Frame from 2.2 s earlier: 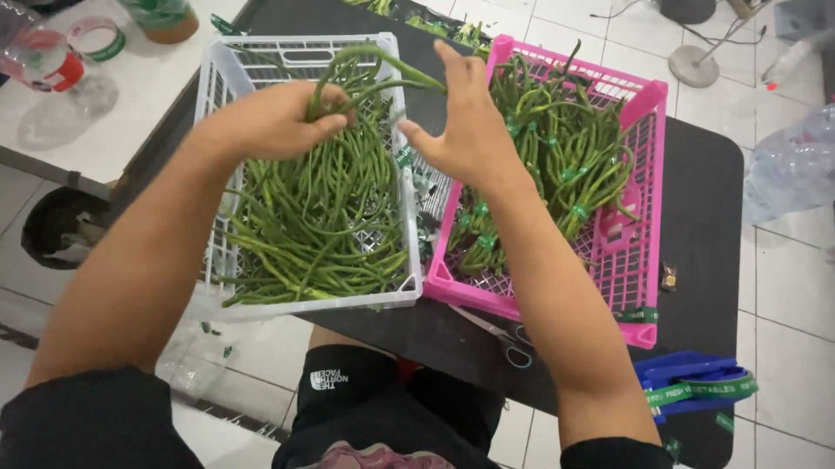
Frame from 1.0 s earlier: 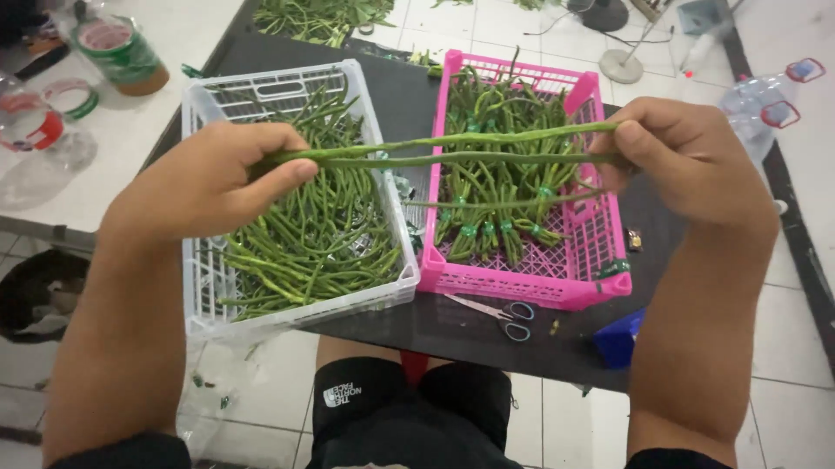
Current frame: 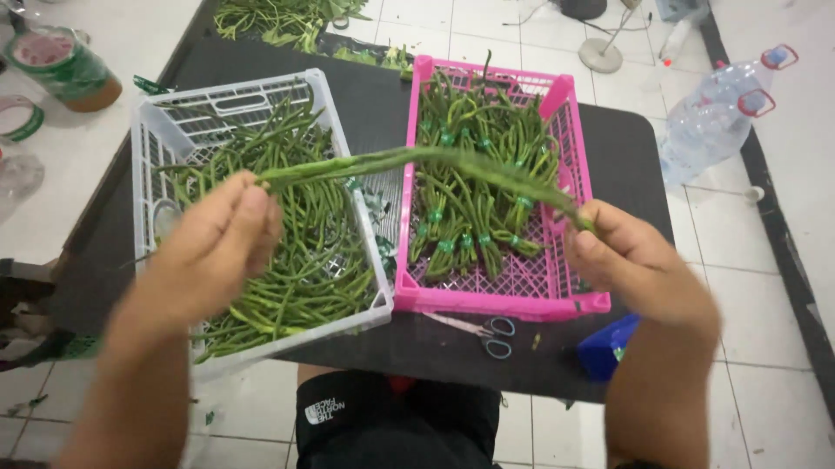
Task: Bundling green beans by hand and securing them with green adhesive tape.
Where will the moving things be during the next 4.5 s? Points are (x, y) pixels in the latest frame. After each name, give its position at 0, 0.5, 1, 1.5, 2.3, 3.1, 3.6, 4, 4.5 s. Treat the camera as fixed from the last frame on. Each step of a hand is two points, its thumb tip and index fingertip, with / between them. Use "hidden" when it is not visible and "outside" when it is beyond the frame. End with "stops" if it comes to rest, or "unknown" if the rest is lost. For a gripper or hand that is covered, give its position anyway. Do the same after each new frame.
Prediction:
bunch of long green beans: (424, 155) (468, 176) (454, 93) (464, 53) (458, 28) (451, 56) (439, 73) (440, 85) (468, 78)
left hand: (271, 199)/(279, 234) (443, 212)/(461, 198) (415, 170)/(425, 134) (480, 86)/(478, 78) (430, 24)/outside (430, 35)/(443, 45) (398, 43)/(433, 49) (423, 106)/(432, 75) (453, 77)/(457, 72)
right hand: (577, 242)/(577, 255) (459, 202)/(444, 172) (438, 112)/(416, 122) (427, 107)/(429, 165) (469, 89)/(465, 128) (496, 87)/(494, 45) (456, 111)/(465, 58) (481, 95)/(468, 99) (438, 146)/(449, 82)

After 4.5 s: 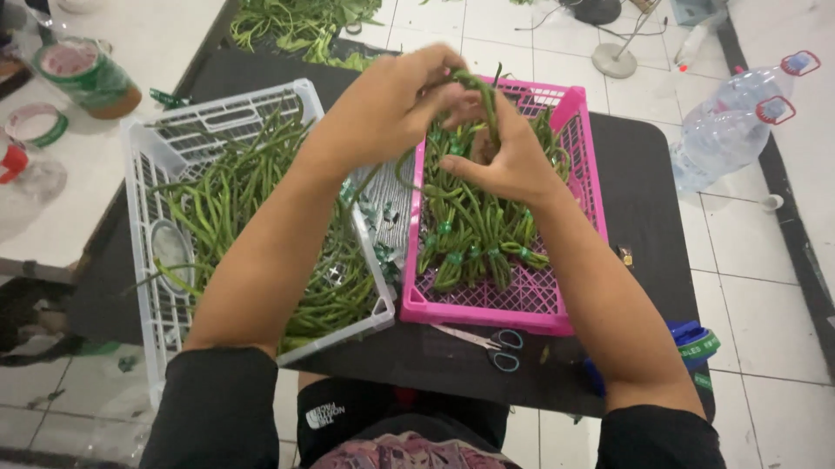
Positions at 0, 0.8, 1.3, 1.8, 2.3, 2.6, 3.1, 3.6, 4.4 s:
bunch of long green beans: (472, 91) (448, 134) (423, 152) (413, 89) (438, 173) (485, 208) (517, 243) (476, 278) (465, 340)
white plastic crate of loose beans: (254, 229) (254, 229) (286, 223) (278, 229) stops
right hand: (442, 158)/(454, 94) (436, 152)/(445, 152) (419, 168)/(425, 158) (400, 107)/(413, 121) (451, 201)/(467, 200) (494, 253)/(515, 251) (570, 260)/(564, 253) (527, 298)/(522, 272) (538, 372)/(544, 402)

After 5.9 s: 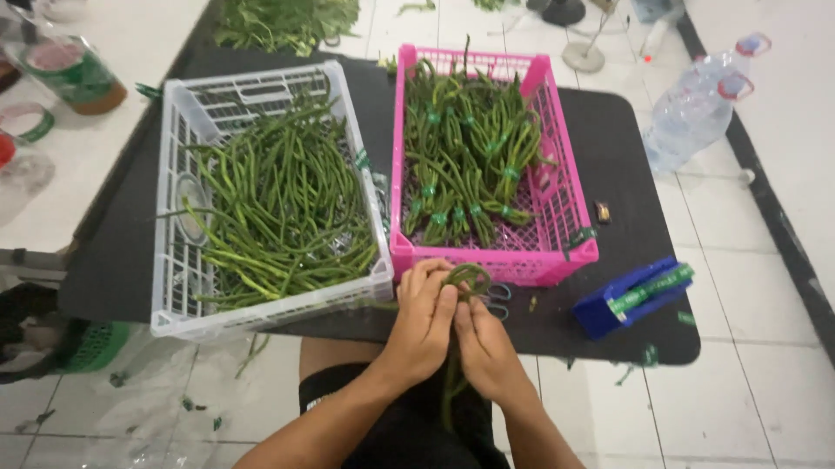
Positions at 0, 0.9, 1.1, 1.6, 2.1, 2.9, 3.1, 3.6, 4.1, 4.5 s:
bunch of long green beans: (459, 297) (480, 312) (485, 303) (512, 328) (518, 357) (539, 315) (558, 317) (578, 312) (540, 314) (528, 315)
strip of green printed tape: (650, 290) (650, 290) (650, 290) (650, 290) (650, 290) (664, 287) (663, 287) (676, 295) (635, 309) (621, 316)
left hand: (448, 290)/(463, 285) (495, 280)/(506, 314) (484, 275)/(496, 296) (524, 319)/(496, 319) (512, 401)/(491, 349) (570, 336)/(544, 345) (587, 326)/(563, 347) (608, 323)/(610, 333) (582, 332)/(557, 346) (575, 340)/(541, 343)
right hand: (457, 306)/(444, 296) (500, 324)/(474, 332) (510, 339)/(487, 322) (515, 351)/(502, 331) (511, 372)/(507, 359) (647, 308)/(662, 294) (644, 297)/(652, 286) (655, 303)/(658, 297) (611, 318)/(616, 312) (597, 327)/(600, 325)

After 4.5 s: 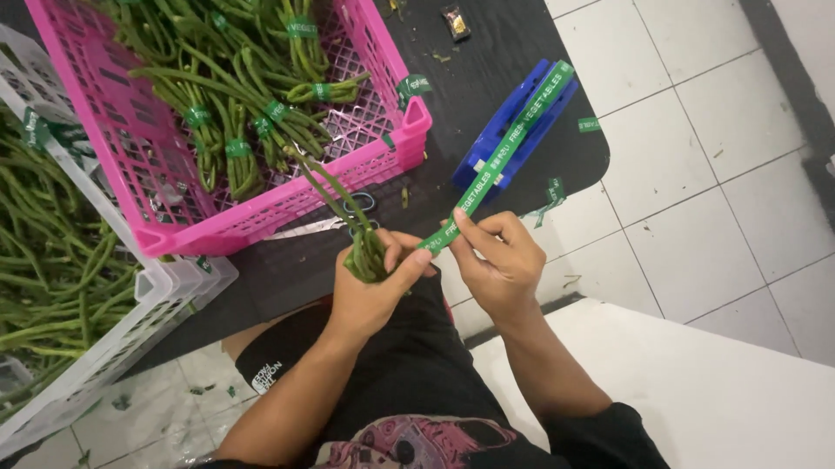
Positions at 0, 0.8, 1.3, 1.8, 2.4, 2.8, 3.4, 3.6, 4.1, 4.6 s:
bunch of long green beans: (363, 248) (342, 289) (341, 289) (342, 301) (344, 296) (338, 301) (220, 310) (190, 346) (160, 414) outside
strip of green printed tape: (470, 202) (450, 229) (441, 232) (442, 241) (440, 241) (428, 248) (337, 227) (157, 291) outside outside
left hand: (431, 250)/(394, 273) (400, 288)/(371, 313) (391, 289)/(366, 313) (394, 296)/(367, 322) (394, 292)/(368, 316) (384, 295)/(361, 318) (286, 298)/(259, 334) (229, 334)/(241, 347) (180, 439)/(194, 429) outside
right hand: (456, 218)/(454, 218) (432, 260)/(445, 236) (487, 208)/(472, 212) (475, 188)/(438, 183) (476, 184)/(436, 185) (458, 189)/(423, 188) (303, 264)/(345, 35) (196, 334)/outside unknown

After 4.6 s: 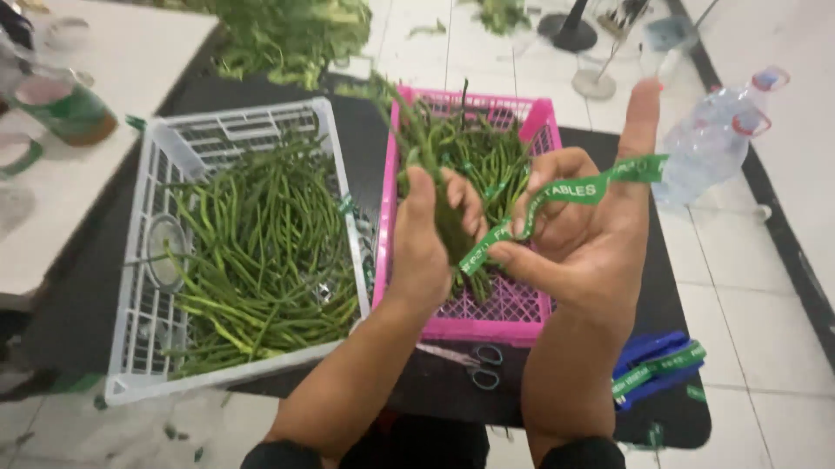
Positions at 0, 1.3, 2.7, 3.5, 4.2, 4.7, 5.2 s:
bunch of long green beans: (441, 202) (432, 168) (410, 171) (419, 169) (414, 166) (409, 163) (401, 168)
strip of green printed tape: (561, 193) (522, 167) (503, 157) (529, 168) (526, 151) (520, 137) (506, 134)
left hand: (421, 172)/(459, 211) (456, 143)/(477, 172) (400, 153)/(432, 155) (445, 154)/(473, 180) (426, 148)/(462, 169) (432, 145)/(449, 173) (419, 145)/(441, 186)
right hand: (496, 247)/(655, 95) (470, 214)/(594, 82) (440, 176)/(619, 121) (560, 140)/(640, 99) (472, 202)/(620, 84) (454, 190)/(620, 82) (444, 188)/(629, 88)

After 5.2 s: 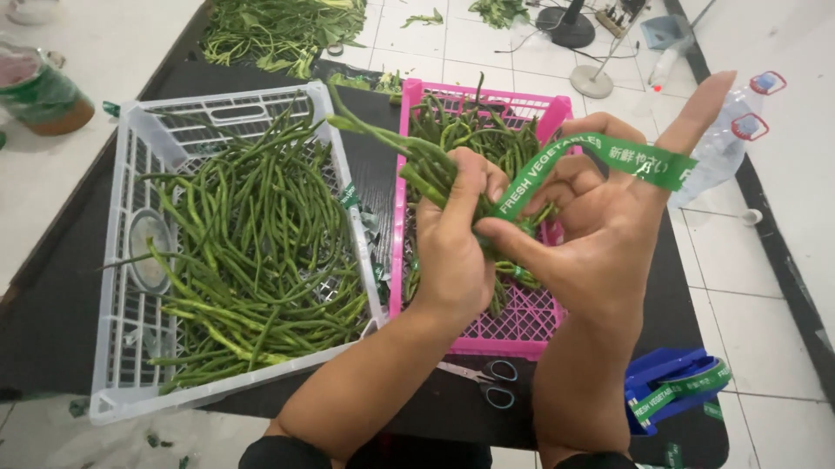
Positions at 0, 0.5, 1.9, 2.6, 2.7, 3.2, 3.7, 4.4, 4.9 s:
bunch of long green beans: (444, 180) (444, 185) (464, 185) (491, 181) (495, 185) (565, 196) (589, 169) (544, 161) (569, 175)
strip of green printed tape: (574, 143) (594, 200) (507, 220) (532, 212) (536, 216) (602, 226) (610, 202) (568, 187) (581, 213)
left hand: (468, 154)/(490, 203) (484, 178)/(498, 232) (505, 172)/(518, 170) (519, 163)/(549, 182) (525, 165)/(556, 186) (600, 228)/(595, 223) (579, 225)/(577, 201) (563, 203)/(547, 217) (555, 211)/(558, 210)
right hand: (493, 204)/(725, 92) (628, 163)/(754, 101) (505, 272)/(530, 213) (520, 241)/(532, 214) (525, 245)/(537, 233) (578, 242)/(575, 248) (596, 217)/(596, 223) (547, 209)/(567, 209) (577, 235)/(544, 233)

